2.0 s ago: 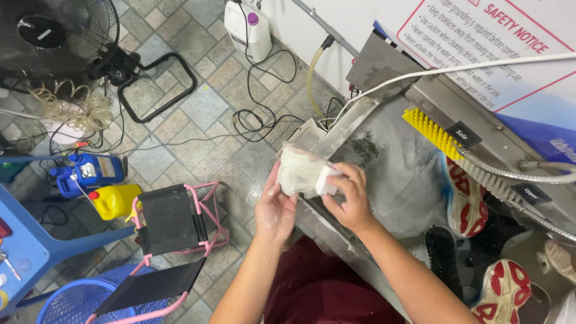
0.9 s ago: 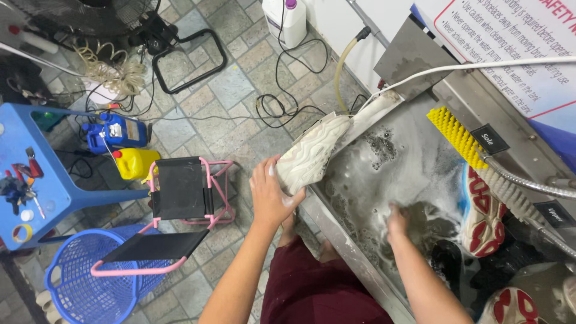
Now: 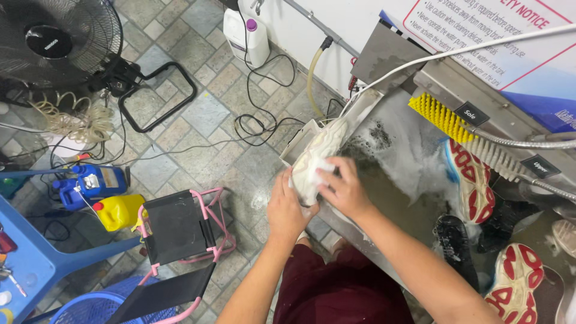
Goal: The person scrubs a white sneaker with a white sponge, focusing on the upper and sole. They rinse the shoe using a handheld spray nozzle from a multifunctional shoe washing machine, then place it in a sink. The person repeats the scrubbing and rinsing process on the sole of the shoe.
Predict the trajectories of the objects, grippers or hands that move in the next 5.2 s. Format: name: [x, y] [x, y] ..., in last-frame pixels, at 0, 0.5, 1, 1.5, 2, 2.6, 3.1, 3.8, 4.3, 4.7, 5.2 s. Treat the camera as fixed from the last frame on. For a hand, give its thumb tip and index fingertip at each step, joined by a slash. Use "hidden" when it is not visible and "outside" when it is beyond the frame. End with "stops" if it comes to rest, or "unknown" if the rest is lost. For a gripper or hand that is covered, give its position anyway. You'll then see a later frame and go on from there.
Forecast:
white sneaker: [319, 157] [318, 160] [313, 163] [315, 157] [308, 152] [317, 172] [322, 163] [321, 181] [312, 179] [339, 192] [418, 180]
white sponge: [322, 171] [330, 154] [337, 134] [349, 119] [350, 142] [362, 121] [359, 109] stops
left hand: [316, 206]/[290, 169] [317, 205]/[290, 166] [305, 201]/[285, 163] [307, 197]/[286, 160] [294, 192]/[278, 159] [282, 186]/[277, 167] [314, 181]/[300, 170] [321, 178]/[307, 177] [290, 186]/[296, 173] [310, 190]/[328, 180] [415, 184]/[429, 174]
right hand: [320, 186]/[319, 171] [326, 168]/[329, 155] [330, 146]/[337, 135] [343, 125]/[348, 120] [345, 150]/[356, 139] [355, 134]/[366, 124] [375, 143]/[381, 125] outside outside [520, 302]/[502, 279] [439, 194]/[400, 171]

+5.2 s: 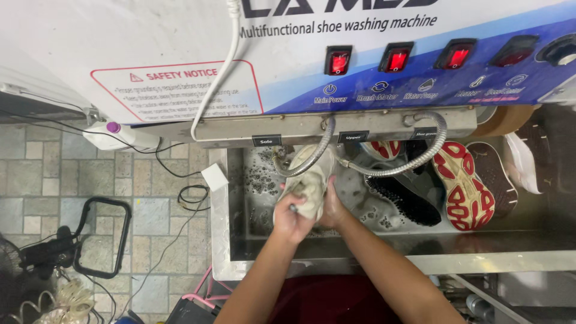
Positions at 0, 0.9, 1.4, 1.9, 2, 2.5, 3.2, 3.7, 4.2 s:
white sneaker: [308, 183] [320, 173] [324, 175] [327, 169] [324, 171] [340, 189] [335, 185] [338, 185] [332, 157]
left hand: [300, 199]/[307, 178] [320, 184]/[319, 166] [302, 144]/[305, 134] [313, 157]/[312, 156] [305, 150]/[304, 146] [300, 167]/[290, 158] [302, 141]/[318, 140] [313, 178]/[316, 171] [320, 158]/[316, 144]
right hand: [335, 175]/[298, 178] [333, 158]/[312, 161] [334, 156]/[321, 154] [341, 134]/[330, 135] [340, 136]/[329, 133] [348, 173]/[336, 180] [345, 165]/[317, 170] [352, 177]/[337, 180] [348, 129]/[329, 129]

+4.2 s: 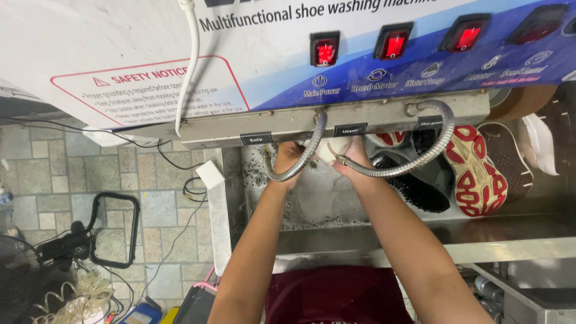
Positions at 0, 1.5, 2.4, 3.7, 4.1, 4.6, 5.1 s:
white sneaker: [331, 150] [324, 181] [322, 157] [377, 200] [418, 210] [411, 237] [448, 281]
left hand: [319, 153]/[313, 138] [303, 162]/[303, 143] [307, 137]/[311, 134] [331, 231]/[326, 209] [384, 235]/[376, 200] [368, 230]/[379, 220] [428, 247]/[451, 243]
right hand: [347, 121]/[328, 121] [336, 155]/[322, 145] [349, 111]/[327, 109] [394, 224]/[374, 179] [405, 236]/[409, 180] [395, 262]/[424, 211] [410, 290]/[458, 265]

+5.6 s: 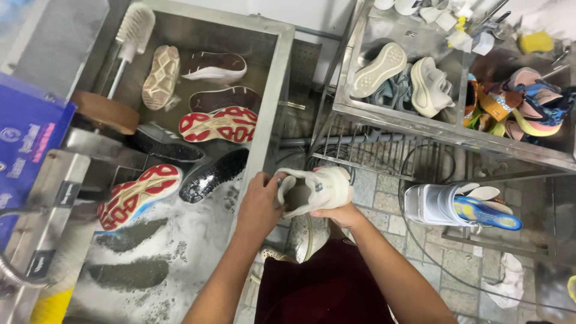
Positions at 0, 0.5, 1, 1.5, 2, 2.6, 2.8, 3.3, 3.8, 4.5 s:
white sneaker: [313, 191] [404, 118] [421, 81] [323, 41] [301, 42] [280, 10] outside [278, 9] [284, 39] [290, 31]
white sneaker: [161, 77] [161, 77] [161, 77] [161, 77] [182, 82] [179, 96] [188, 108] [226, 146] [228, 122] [235, 118]
left hand: [283, 210]/[281, 178] [364, 135]/[359, 125] [388, 115]/[381, 103] [322, 101]/[290, 81] [190, 86]/[166, 77] [189, 88]/[158, 96] [187, 91]/[167, 105] [202, 134]/[217, 134] [216, 111]/[243, 90] [234, 119]/[256, 95]
right hand: [312, 215]/[315, 173] [377, 161]/[395, 119] [392, 132]/[406, 96] [323, 83]/[318, 78] [312, 75]/[318, 58] [294, 62]/[311, 32] [298, 50]/[298, 7] [294, 71]/[306, 38] [299, 82]/[303, 62] [303, 97]/[300, 65]

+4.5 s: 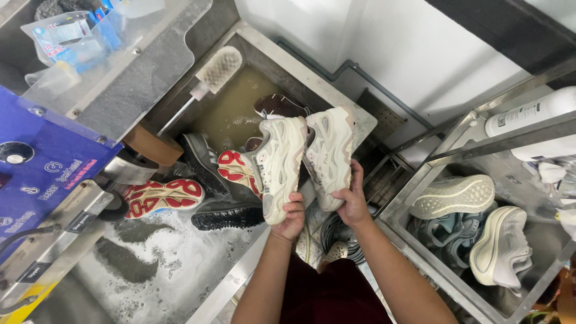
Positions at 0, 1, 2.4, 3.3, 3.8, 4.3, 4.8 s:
white sneaker: [330, 157] [417, 180] [543, 183] [502, 207] [534, 287] hidden hidden
white sneaker: [281, 167] [357, 163] [369, 179] [298, 182] [262, 202] [202, 246] [134, 285]
left hand: [264, 196]/[292, 180] [333, 184]/[361, 183] [338, 187]/[372, 191] [277, 200]/[299, 193] [260, 245]/[241, 210] [208, 296]/[164, 273] outside/[77, 320]
right hand: [336, 196]/[347, 159] [425, 209]/[432, 183] [507, 223]/[536, 192] [511, 233]/[534, 227] [361, 217]/[361, 205] [227, 212]/[214, 214] [151, 238]/[152, 235]

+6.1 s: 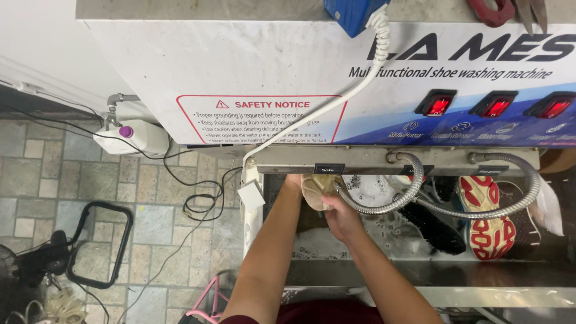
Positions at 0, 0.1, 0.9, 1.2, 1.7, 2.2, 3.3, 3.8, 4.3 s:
white sneaker: [320, 190] [321, 192] [311, 189] [309, 189] [314, 185] [319, 181] [329, 196] [320, 187] [315, 185]
white sponge: [251, 195] [251, 195] [251, 195] [251, 195] [251, 195] [251, 195] [251, 179] stops
left hand: [294, 138]/[316, 135] [293, 142]/[316, 139] [291, 143]/[307, 141] [291, 144]/[306, 142] [305, 149]/[318, 146] [308, 153]/[317, 153] [255, 189]/[248, 174] [292, 179]/[291, 177] [298, 144]/[315, 143]
right hand: [326, 197]/[321, 183] [327, 204]/[321, 186] [321, 198]/[322, 169] [321, 181]/[324, 175] [358, 153]/[351, 147] [332, 167]/[329, 163] [349, 191]/[341, 185] [338, 168]/[330, 164] [329, 160]/[322, 157]

